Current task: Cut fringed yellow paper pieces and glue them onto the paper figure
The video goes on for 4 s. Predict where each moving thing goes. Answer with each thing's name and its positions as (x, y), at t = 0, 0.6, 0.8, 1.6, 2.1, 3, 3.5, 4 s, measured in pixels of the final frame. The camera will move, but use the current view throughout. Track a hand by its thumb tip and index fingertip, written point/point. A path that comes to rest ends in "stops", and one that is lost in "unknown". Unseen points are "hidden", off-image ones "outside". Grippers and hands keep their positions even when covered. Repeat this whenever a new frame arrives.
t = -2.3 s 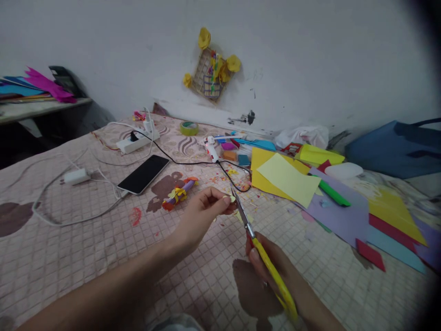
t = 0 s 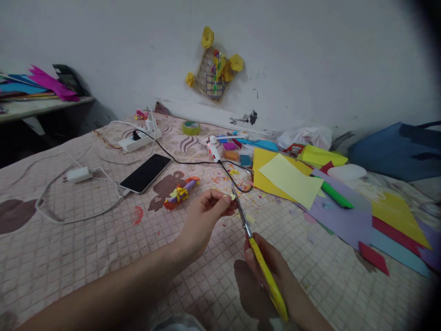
yellow and red handled scissors: (252, 242) (259, 237) (258, 238) (277, 224) (274, 221) (269, 226) (270, 226) (280, 210)
small pale yellow paper piece: (232, 197) hidden hidden hidden hidden (211, 210) stops
small pale yellow paper piece: hidden (242, 218) (242, 218) (242, 218) (245, 217) (250, 233) (249, 238) (246, 245)
left hand: (232, 197)/(229, 203) (215, 203)/(214, 209) (210, 210)/(209, 215) (210, 216)/(216, 215) (241, 217)/(246, 215) (251, 238)/(249, 226) (252, 237)/(248, 235) (244, 247)/(243, 251)
right hand: (241, 250)/(249, 260) (246, 242)/(253, 256) (247, 241)/(256, 256) (264, 229)/(272, 236) (263, 227)/(272, 233) (250, 237)/(258, 235) (250, 235)/(258, 233) (281, 219)/(285, 209)

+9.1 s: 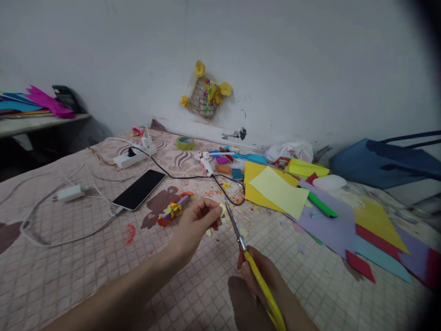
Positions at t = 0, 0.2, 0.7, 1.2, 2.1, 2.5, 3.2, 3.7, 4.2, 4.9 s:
yellow and red handled scissors: (247, 255) (247, 254) (244, 254) (245, 254) (243, 255) (243, 255) (243, 255) (243, 254) (257, 243) (267, 238)
small pale yellow paper piece: (223, 210) (224, 211) (223, 211) (223, 212) (223, 212) (223, 211) (223, 212) (222, 212) (233, 226) (243, 254)
left hand: (223, 207)/(220, 211) (225, 210)/(222, 212) (225, 210)/(221, 214) (224, 212)/(221, 215) (224, 211)/(222, 215) (223, 211)/(221, 215) (224, 211)/(221, 216) (224, 211)/(221, 215) (235, 225)/(234, 225) (240, 240)/(247, 239)
right hand: (236, 263)/(242, 273) (235, 262)/(241, 271) (232, 264)/(239, 271) (233, 262)/(240, 271) (234, 260)/(243, 275) (232, 262)/(242, 272) (233, 263)/(241, 273) (231, 262)/(244, 274) (255, 241)/(245, 259) (247, 250)/(252, 251)

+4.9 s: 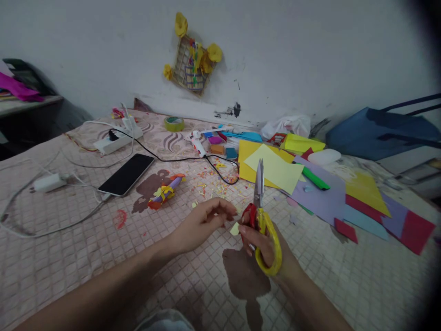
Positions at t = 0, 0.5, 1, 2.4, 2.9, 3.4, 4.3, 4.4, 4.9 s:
yellow and red handled scissors: (259, 212) (261, 215) (240, 230) (238, 230) (238, 230) (238, 230) (236, 232) stops
small pale yellow paper piece: (235, 229) (231, 225) (218, 195) (214, 192) (215, 192) (214, 191) stops
left hand: (231, 216)/(238, 215) (234, 224)/(226, 226) (219, 192)/(215, 197) (216, 190)/(213, 195) (217, 190)/(213, 195) (215, 190)/(212, 194) (214, 188)/(212, 195) stops
right hand: (238, 225)/(244, 226) (238, 222)/(245, 224) (227, 233)/(233, 244) (227, 240)/(237, 247) (228, 244)/(236, 246) (228, 239)/(237, 248) (224, 238)/(230, 249) (224, 238)/(231, 249) (221, 241)/(231, 247)

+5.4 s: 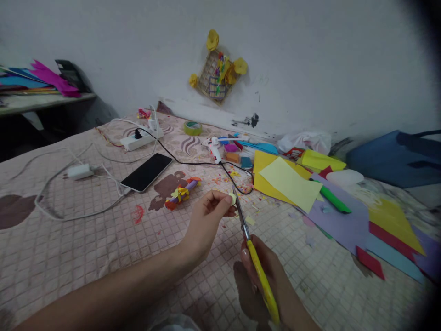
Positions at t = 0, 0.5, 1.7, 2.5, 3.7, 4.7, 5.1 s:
yellow and red handled scissors: (249, 244) (249, 244) (278, 231) (281, 228) (260, 245) stops
small pale yellow paper piece: (232, 199) (232, 198) (246, 218) (253, 236) (238, 202) stops
left hand: (233, 196)/(231, 203) (231, 196)/(231, 203) (250, 217)/(245, 221) (256, 239)/(247, 240) (240, 204)/(232, 207) (239, 204)/(233, 206) (238, 201)/(232, 205)
right hand: (235, 251)/(245, 261) (236, 252)/(244, 260) (263, 234)/(264, 246) (256, 235)/(264, 237) (250, 253)/(256, 263) (249, 255)/(258, 262) (248, 257)/(258, 264)

